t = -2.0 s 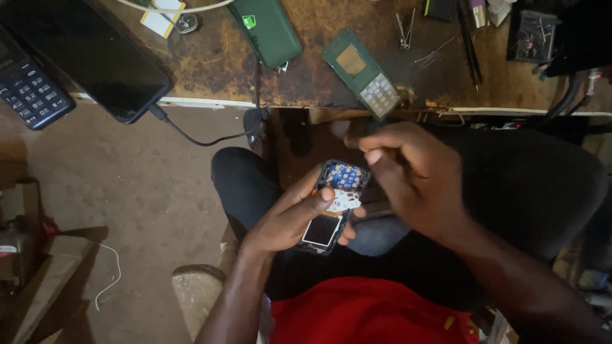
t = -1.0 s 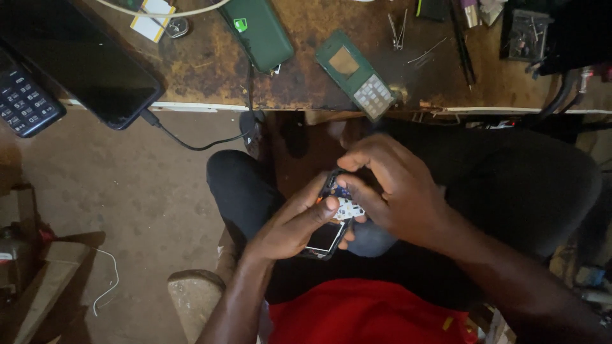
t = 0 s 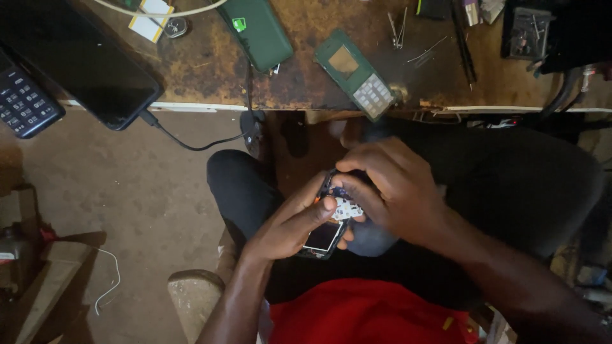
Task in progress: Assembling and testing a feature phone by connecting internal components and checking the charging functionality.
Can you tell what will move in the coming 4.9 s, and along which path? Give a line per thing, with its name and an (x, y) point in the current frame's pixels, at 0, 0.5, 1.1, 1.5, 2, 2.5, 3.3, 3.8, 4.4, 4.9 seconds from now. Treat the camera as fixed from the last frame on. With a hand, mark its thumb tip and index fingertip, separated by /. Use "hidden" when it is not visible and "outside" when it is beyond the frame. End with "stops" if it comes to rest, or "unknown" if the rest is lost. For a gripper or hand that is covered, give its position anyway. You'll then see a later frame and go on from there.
long black tweezers: (462, 45) (462, 45) (462, 45) (462, 45) (462, 45) (462, 45) (462, 45) (462, 45) (439, 108) (420, 161)
white keypad membrane: (347, 209) (344, 206) (346, 206) (349, 209) (351, 207) (349, 212) (346, 207) (344, 205) stops
left hand: (333, 200)/(358, 179) (330, 200)/(354, 184) (335, 201)/(355, 182) (340, 203)/(358, 186) (343, 204)/(359, 183) (332, 206)/(355, 184) (334, 198)/(360, 171) (326, 197)/(351, 163) (322, 195)/(343, 155) (321, 191)/(345, 155)
right hand: (338, 180)/(340, 165) (377, 153)/(367, 159) (344, 176)/(345, 165) (346, 172)/(349, 171) (346, 174)/(350, 168) (419, 154)/(395, 156) (355, 187)/(347, 177) (412, 120)/(399, 112) (478, 52)/(477, 40) (393, 169)/(402, 160)

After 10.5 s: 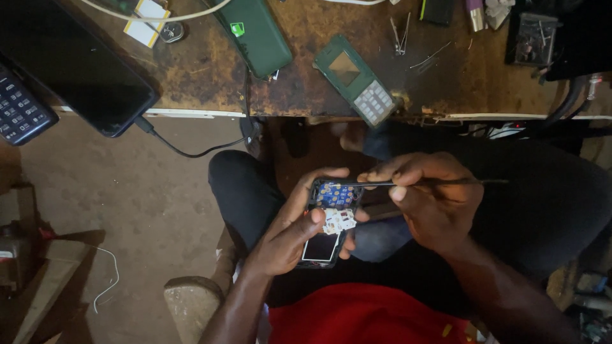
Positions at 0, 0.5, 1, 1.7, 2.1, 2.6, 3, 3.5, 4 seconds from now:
long black tweezers: (421, 183) (422, 183) (421, 183) (422, 178) (422, 178) (420, 176) (421, 176) (420, 175) (524, 89)
right hand: (395, 189)/(396, 183) (396, 189)/(397, 183) (397, 189)/(398, 181) (399, 185)/(400, 178) (398, 185)/(399, 177) (398, 184)/(400, 175) (396, 184)/(398, 175) (399, 183)/(402, 173) (491, 87)/(501, 76)

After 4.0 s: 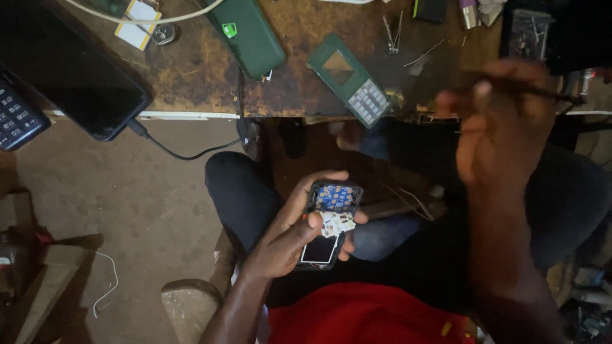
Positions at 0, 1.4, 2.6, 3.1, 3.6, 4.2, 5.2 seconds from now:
long black tweezers: (516, 86) (467, 59) stops
white keypad membrane: (337, 224) (328, 210) (332, 200) (333, 200) (330, 203) (331, 207) (326, 203)
left hand: (314, 219)/(343, 177) (308, 208)/(337, 169) (328, 203)/(342, 194) (329, 202)/(340, 202) (329, 198)/(338, 200) (329, 195)/(332, 209) (321, 195)/(329, 201)
right hand: (484, 84)/(494, 73) (340, 233)/(349, 217) (343, 190)/(355, 176) (344, 188)/(357, 178) (343, 190)/(351, 178) (343, 195)/(342, 185) (343, 189)/(337, 173)

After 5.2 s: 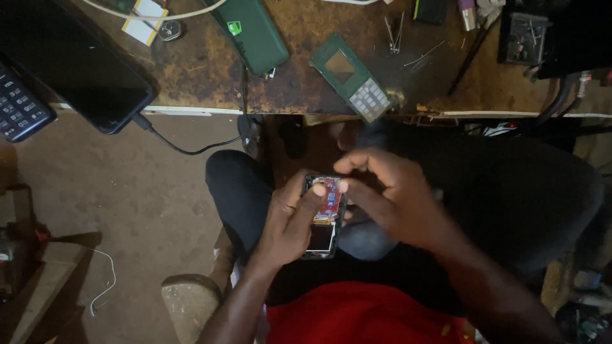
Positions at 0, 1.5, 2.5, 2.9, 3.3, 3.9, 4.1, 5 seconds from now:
black feature phone body: (324, 216) (256, 162) (313, 233) (288, 262) (268, 281) (263, 271) (269, 279) outside
green phone front cover with keypad: (350, 78) (350, 78) (472, 119) (339, 198) (274, 284) (262, 280) (266, 285) (332, 326)
white keypad membrane: (327, 198) (281, 176) (330, 251) (316, 275) hidden hidden hidden hidden
left hand: (322, 189)/(330, 196) (222, 175)/(243, 134) (269, 236)/(324, 203) (243, 287)/(294, 225) (249, 320)/(286, 242) (244, 319)/(261, 236) (240, 334)/(263, 240) outside/(357, 314)
right hand: (344, 184)/(338, 169) (308, 181)/(303, 155) (479, 131)/(473, 123) (375, 259)/(361, 222) (326, 341)/(301, 304) (301, 341)/(273, 320) outside/(275, 321) outside

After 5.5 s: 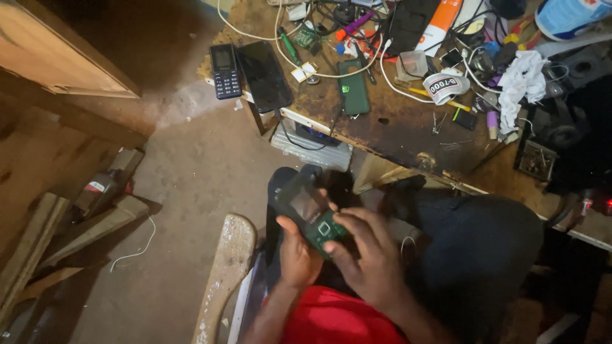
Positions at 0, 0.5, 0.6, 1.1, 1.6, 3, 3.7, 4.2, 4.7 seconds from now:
black feature phone body: (311, 216) (304, 212) (304, 212) (319, 236) (351, 255) (305, 217) (321, 207) (323, 205) (329, 199)
green phone front cover with keypad: (311, 216) (304, 212) (304, 212) (319, 231) (353, 248) (306, 217) (321, 203) (323, 201) hidden
left hand: (280, 220)/(322, 194) (276, 226)/(313, 190) (277, 227)/(313, 190) (331, 246)/(341, 238) (358, 265)/(359, 264) (277, 191)/(286, 172) (271, 193)/(289, 181) (275, 186)/(288, 178) (294, 186)/(293, 173)
right hand: (330, 242)/(337, 214) (321, 254)/(327, 216) (322, 253)/(326, 215) (346, 244)/(339, 217) (363, 253)/(343, 240) (343, 230)/(335, 229) (337, 234)/(350, 203) (342, 222)/(349, 199) (355, 218)/(345, 225)

